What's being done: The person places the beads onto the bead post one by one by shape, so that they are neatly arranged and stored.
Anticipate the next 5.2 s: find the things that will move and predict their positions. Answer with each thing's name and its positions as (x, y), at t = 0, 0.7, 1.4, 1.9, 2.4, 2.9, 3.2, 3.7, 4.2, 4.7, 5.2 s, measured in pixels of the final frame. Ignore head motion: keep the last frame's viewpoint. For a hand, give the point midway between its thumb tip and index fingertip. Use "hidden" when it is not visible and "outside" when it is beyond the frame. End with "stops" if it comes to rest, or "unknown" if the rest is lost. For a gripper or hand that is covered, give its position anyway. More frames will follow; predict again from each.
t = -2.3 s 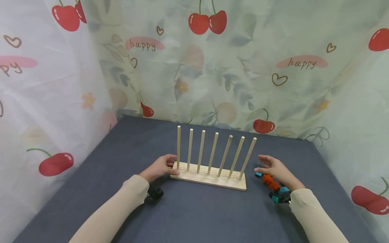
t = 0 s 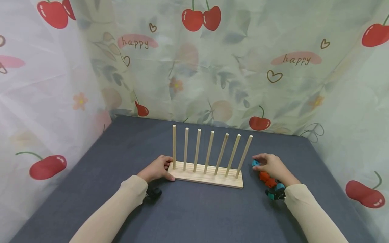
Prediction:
light blue semicircle bead: (255, 164) (259, 138) (237, 125) (209, 120) (201, 123) (200, 126) (201, 127) (199, 131) (197, 146) (195, 162) (195, 167)
right hand: (250, 161) (255, 137) (235, 124) (208, 119) (200, 122) (200, 124) (199, 127) (197, 129) (195, 144) (194, 160) (194, 164)

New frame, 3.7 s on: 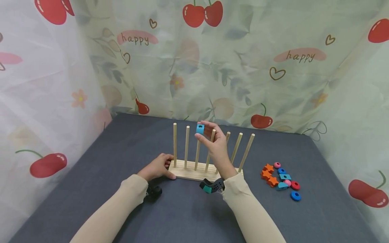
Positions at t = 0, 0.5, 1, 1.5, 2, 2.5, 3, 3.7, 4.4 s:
light blue semicircle bead: (200, 130) (198, 144) (197, 161) (196, 166) (196, 167) (196, 169) stops
right hand: (199, 128) (197, 142) (195, 159) (195, 163) (195, 164) (196, 165) (196, 165) (196, 164) (208, 128)

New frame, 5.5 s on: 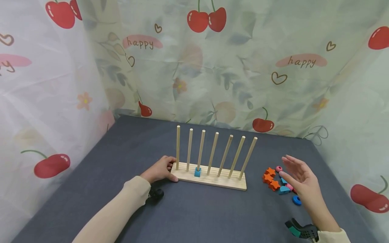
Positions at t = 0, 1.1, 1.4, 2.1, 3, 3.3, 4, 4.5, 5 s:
light blue semicircle bead: (284, 190) (284, 190) (284, 190) (286, 182) (268, 150) (260, 141) (229, 130) (211, 127) (206, 127)
right hand: (279, 161) (280, 187) (278, 186) (280, 180) (265, 147) (258, 139) (230, 130) (211, 125) (207, 126)

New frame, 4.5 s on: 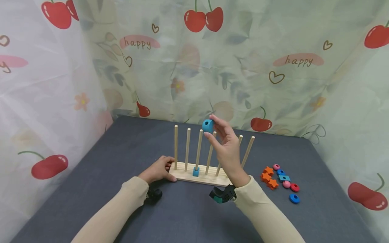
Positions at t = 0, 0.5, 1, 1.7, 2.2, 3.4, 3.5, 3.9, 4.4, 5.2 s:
light blue semicircle bead: (208, 126) (204, 127) (201, 129) (199, 146) (196, 167) stops
right hand: (208, 125) (204, 125) (202, 128) (199, 144) (196, 164) (196, 166) (196, 165) (202, 151) (212, 124) (265, 133)

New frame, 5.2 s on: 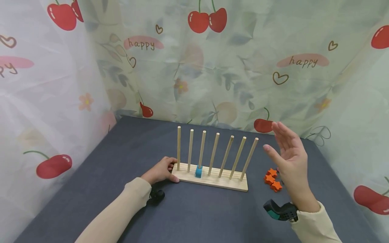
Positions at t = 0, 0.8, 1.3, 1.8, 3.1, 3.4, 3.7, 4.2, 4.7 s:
light blue semicircle bead: (288, 180) (288, 180) (288, 180) (288, 180) (290, 147) (282, 135) (266, 133) (236, 132) (216, 129)
right hand: (269, 135) (290, 162) (287, 173) (283, 177) (285, 144) (275, 133) (262, 132) (234, 130) (215, 129)

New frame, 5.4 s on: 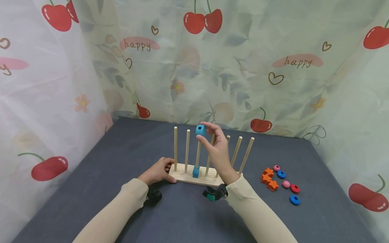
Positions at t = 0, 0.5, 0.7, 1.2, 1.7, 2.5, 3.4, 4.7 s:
light blue semicircle bead: (201, 130) (200, 132) (200, 134) (198, 150) (197, 165) stops
right hand: (200, 129) (201, 131) (200, 134) (198, 148) (196, 163) (195, 164) (207, 134) (278, 150)

